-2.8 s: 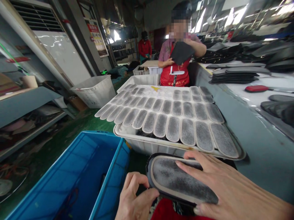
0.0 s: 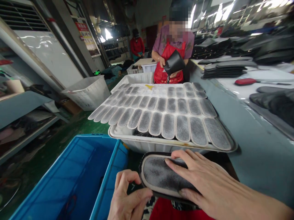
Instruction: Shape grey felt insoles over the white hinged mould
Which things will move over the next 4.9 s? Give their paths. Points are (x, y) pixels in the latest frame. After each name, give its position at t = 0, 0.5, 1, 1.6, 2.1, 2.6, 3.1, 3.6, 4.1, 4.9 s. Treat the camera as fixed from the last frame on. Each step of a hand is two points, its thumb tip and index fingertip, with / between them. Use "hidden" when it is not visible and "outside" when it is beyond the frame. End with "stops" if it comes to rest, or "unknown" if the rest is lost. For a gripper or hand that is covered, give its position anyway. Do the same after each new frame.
grey oval felt insole: (174, 176) (181, 181) (201, 196) (198, 185) (199, 190) (196, 187) (195, 186) (196, 186) (192, 184) (191, 182)
white hinged mould with black leather cover: (172, 179) (179, 184) (198, 197) (194, 187) (197, 193) (195, 190) (194, 189) (195, 188) (191, 185) (190, 184)
left hand: (143, 189)/(151, 195) (170, 188)/(182, 184) (181, 190)/(188, 176) (190, 188)/(192, 176) (213, 201)/(250, 205) (237, 214)/(252, 205) (233, 200)/(248, 202) (229, 198)/(247, 203) (228, 201)/(246, 198) (232, 202)/(245, 199)
right hand: (189, 188)/(168, 167) (188, 195)/(172, 172) (206, 176)/(179, 156) (257, 201)/(227, 178) (249, 193)/(229, 180) (259, 203)/(230, 181) (251, 197)/(227, 176) (246, 182)/(243, 187) (240, 179)/(237, 184) (232, 171)/(224, 172)

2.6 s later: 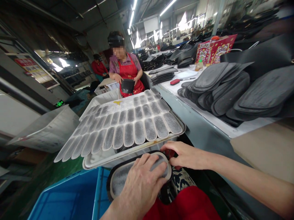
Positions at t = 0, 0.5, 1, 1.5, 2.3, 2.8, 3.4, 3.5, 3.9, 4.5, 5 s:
left hand: (163, 178)/(169, 167) (159, 170)/(167, 166) (157, 170)/(166, 167) (159, 172)/(168, 164) (160, 172)/(167, 165) (158, 169)/(166, 166) (160, 177)/(166, 167) (161, 177)/(165, 167) (157, 177)/(167, 167) stops
right hand: (173, 163)/(162, 158) (172, 162)/(162, 155) (168, 154)/(166, 158) (168, 153)/(167, 157) (164, 150)/(161, 153) (169, 168)/(173, 168) (165, 181)/(166, 187) (165, 180)/(166, 187) (168, 162)/(175, 166) (168, 159)/(175, 170) (169, 161)/(180, 170)

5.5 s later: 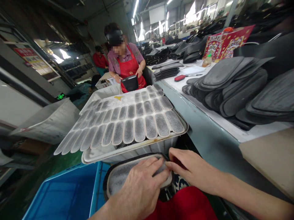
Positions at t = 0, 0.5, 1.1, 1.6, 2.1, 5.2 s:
left hand: (157, 182)/(171, 171) (159, 186)/(171, 178) (159, 184)/(169, 177) (159, 181)/(168, 175) (158, 183)/(169, 176) (106, 176)/(118, 170)
right hand: (168, 161)/(175, 166) (169, 158)/(167, 162) (163, 154)/(165, 157) (161, 151)/(167, 158) (164, 159)/(171, 167) (167, 156)/(156, 163)

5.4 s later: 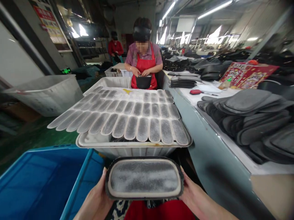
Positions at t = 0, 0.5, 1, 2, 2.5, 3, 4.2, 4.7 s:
right hand: (180, 166)/(162, 167) (180, 165)/(161, 164) (174, 170)/(165, 159) (174, 170)/(166, 157) (153, 158)/(146, 159) (151, 158)/(146, 160) (155, 191)/(157, 202) (153, 187)/(156, 191)

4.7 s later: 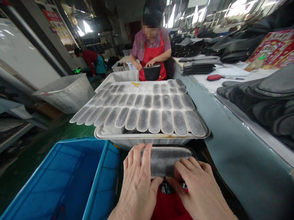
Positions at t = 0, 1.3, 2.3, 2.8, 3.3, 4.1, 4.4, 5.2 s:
grey oval felt insole: (163, 163) (167, 164) (166, 169) (168, 171) (166, 171) (169, 168) (171, 171) (174, 171)
white hinged mould with black leather cover: (163, 166) (167, 167) (166, 172) (168, 174) (166, 175) (170, 172) (171, 175) (175, 174)
left hand: (150, 174)/(151, 150) (159, 173)/(156, 147) (169, 181)/(177, 161) (182, 182)/(196, 179) (203, 180)/(200, 176) (200, 182)/(198, 172) (205, 181)/(200, 172) (203, 186)/(200, 176)
right hand: (173, 176)/(177, 179) (177, 178)/(202, 153) (214, 171)/(215, 183) (214, 179)/(213, 185) (206, 176)/(210, 198) (205, 176)/(208, 195) (206, 175)/(211, 197) (214, 184)/(212, 203)

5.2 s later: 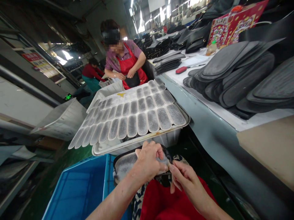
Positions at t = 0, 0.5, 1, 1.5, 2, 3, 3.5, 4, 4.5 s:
grey oval felt insole: (142, 164) (140, 163) (138, 165) (137, 164) (137, 164) (138, 162) (138, 161) stops
white hinged mould with black leather cover: (142, 166) (140, 165) (139, 168) (137, 168) (137, 167) (138, 164) (139, 163) stops
left hand: (165, 168)/(162, 161) (164, 164)/(160, 157) (162, 164)/(159, 162) (139, 163)/(144, 159) (128, 184)/(116, 153) (127, 169)/(111, 163) (122, 168)/(113, 160) (119, 168)/(113, 158) (116, 171)/(114, 157)
right hand: (169, 164)/(173, 179) (164, 158)/(172, 173) (165, 160)/(165, 152) (163, 159)/(164, 155) (158, 167)/(162, 140) (145, 164)/(163, 149) (149, 160)/(165, 148) (149, 158)/(164, 147) (154, 161)/(163, 150)

